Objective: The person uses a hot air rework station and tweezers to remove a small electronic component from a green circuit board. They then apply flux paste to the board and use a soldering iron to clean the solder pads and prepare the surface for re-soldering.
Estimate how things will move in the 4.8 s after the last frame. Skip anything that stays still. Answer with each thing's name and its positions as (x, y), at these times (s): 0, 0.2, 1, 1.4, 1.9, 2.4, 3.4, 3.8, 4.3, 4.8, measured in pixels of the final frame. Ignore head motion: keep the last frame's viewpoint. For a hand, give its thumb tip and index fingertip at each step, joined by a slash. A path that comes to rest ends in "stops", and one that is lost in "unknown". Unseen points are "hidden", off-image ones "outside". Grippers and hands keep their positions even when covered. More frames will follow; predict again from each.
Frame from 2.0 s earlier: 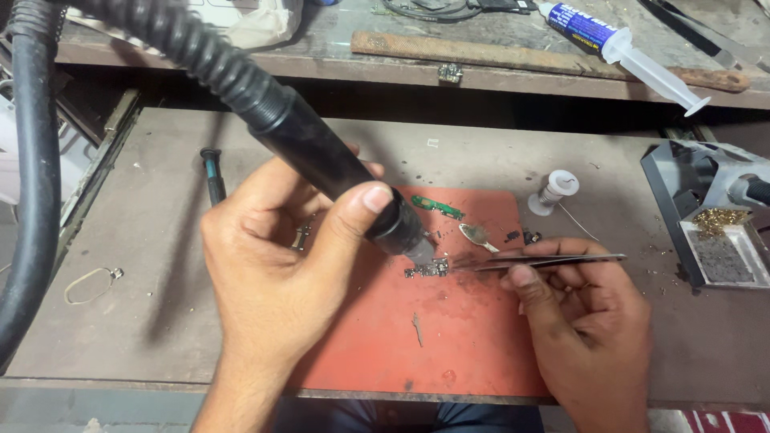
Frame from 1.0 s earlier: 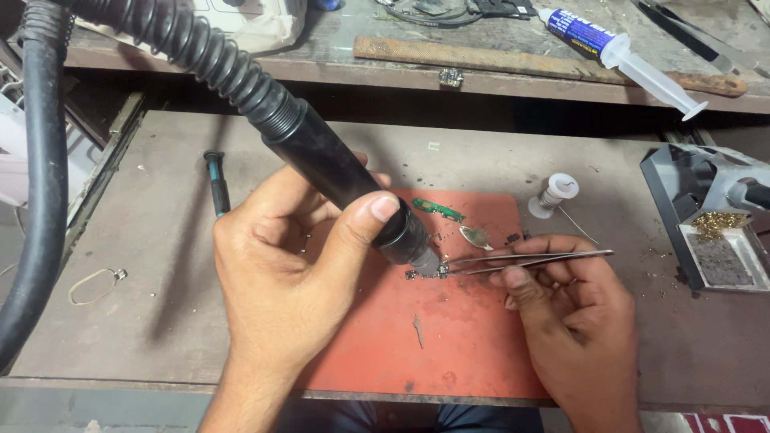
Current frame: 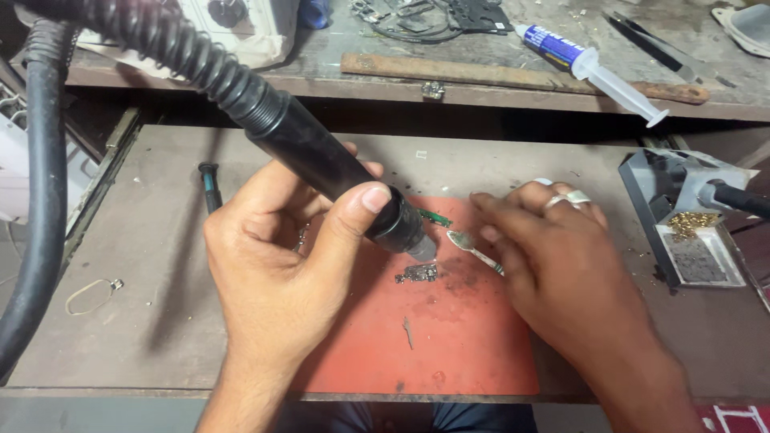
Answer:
black hot air gun: (328, 168) (326, 168) (468, 158) (576, 183) (569, 192) (512, 183) (342, 220) (330, 220) stops
metal tweezers: (498, 236) (480, 234) (490, 236) stops
blue-grey soldering iron: (746, 202) (746, 202) outside outside outside outside (588, 313) (576, 294) (578, 287) (575, 288)
left hand: (374, 190)/(362, 170) (373, 192)/(354, 160) (547, 168)/(498, 111) (640, 201)/(588, 140) (633, 205)/(590, 164) (569, 199)/(529, 154) (394, 235)/(358, 198) (376, 239)/(351, 214) (378, 232)/(350, 201) (377, 236)/(350, 208)
right hand: (496, 237)/(479, 203) (486, 236)/(482, 218) outside (748, 205)/outside outside outside (513, 292)/(517, 263) (499, 286)/(497, 274) (497, 278)/(498, 286) (493, 279)/(494, 290)

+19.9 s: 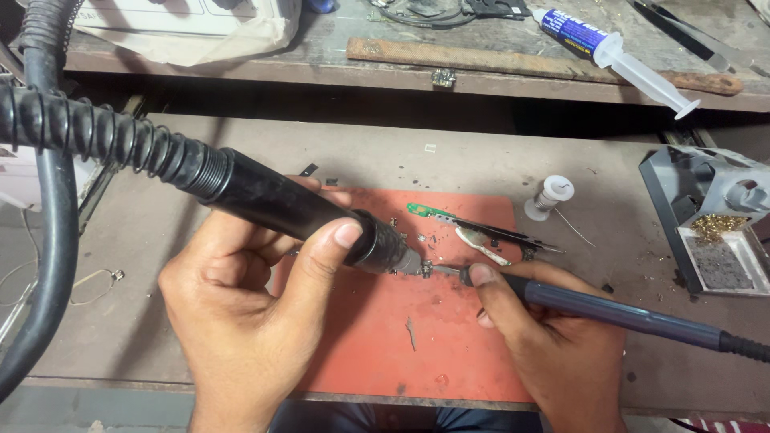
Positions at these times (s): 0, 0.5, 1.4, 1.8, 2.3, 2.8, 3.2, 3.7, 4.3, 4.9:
black hot air gun: (296, 213) (298, 212) (494, 174) (722, 157) (704, 158) (643, 151) (412, 196) (294, 233) (300, 248) (305, 242)
metal tweezers: (493, 232) (493, 232) (493, 232) hidden hidden hidden (508, 249) (506, 241) (521, 271) (517, 268)
blue-grey soldering iron: (573, 304) (581, 309) outside outside outside outside stops
tiny metal charging port: (426, 268) (426, 268) (426, 268) (426, 268) (426, 268) (426, 268) (426, 268) (426, 268) (426, 268) (425, 300)
left hand: (346, 226)/(317, 190) (348, 228)/(322, 195) (570, 210)/(519, 154) outside/(749, 154) outside/(729, 150) (736, 172)/(664, 142) (484, 217)/(420, 147) (355, 242)/(298, 196) (359, 266)/(313, 217) (358, 263)/(324, 224)
right hand: (480, 275)/(483, 279) (487, 280)/(489, 280) outside outside outside (766, 256)/outside (545, 267)/(537, 242) (510, 257)/(499, 228) (507, 291)/(510, 266) (505, 285)/(508, 261)

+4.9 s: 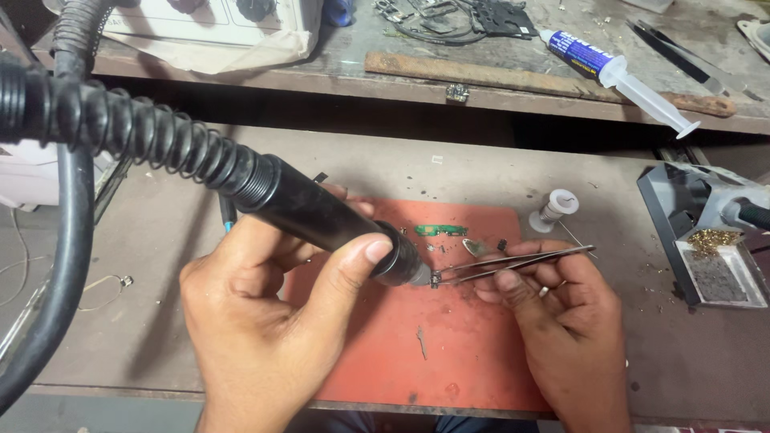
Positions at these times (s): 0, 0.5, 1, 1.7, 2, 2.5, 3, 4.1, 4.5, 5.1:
black hot air gun: (325, 220) (324, 216) (327, 219) (316, 211) (309, 212) (306, 211) (303, 211) (310, 211) (281, 200) (289, 203)
metal tweezers: (515, 262) (510, 260) (512, 261) (524, 209) (475, 205) (476, 206) (516, 288) (493, 325) (537, 291) (523, 275)
small black circuit board: (420, 280) (420, 280) (420, 280) (420, 280) (420, 280) (420, 280) (420, 280) (420, 273) (441, 272) (430, 283)
tiny metal charging port: (436, 279) (433, 278) (436, 278) (422, 247) (416, 233) (408, 233) stops
left hand: (375, 241)/(342, 204) (373, 236)/(342, 201) (375, 240)/(347, 205) (367, 231)/(335, 198) (358, 230)/(327, 194) (356, 231)/(325, 195) (352, 228)/(321, 192) (358, 227)/(326, 189) (336, 216)/(298, 177) (341, 218)/(308, 178)
right hand: (507, 273)/(509, 251) (499, 274)/(504, 252) (499, 273)/(502, 251) (504, 225)/(511, 205) (464, 217)/(469, 206) (465, 215)/(470, 195) (501, 295)/(507, 273) (483, 319)/(487, 311) (521, 296)/(534, 287) (508, 279)/(517, 266)

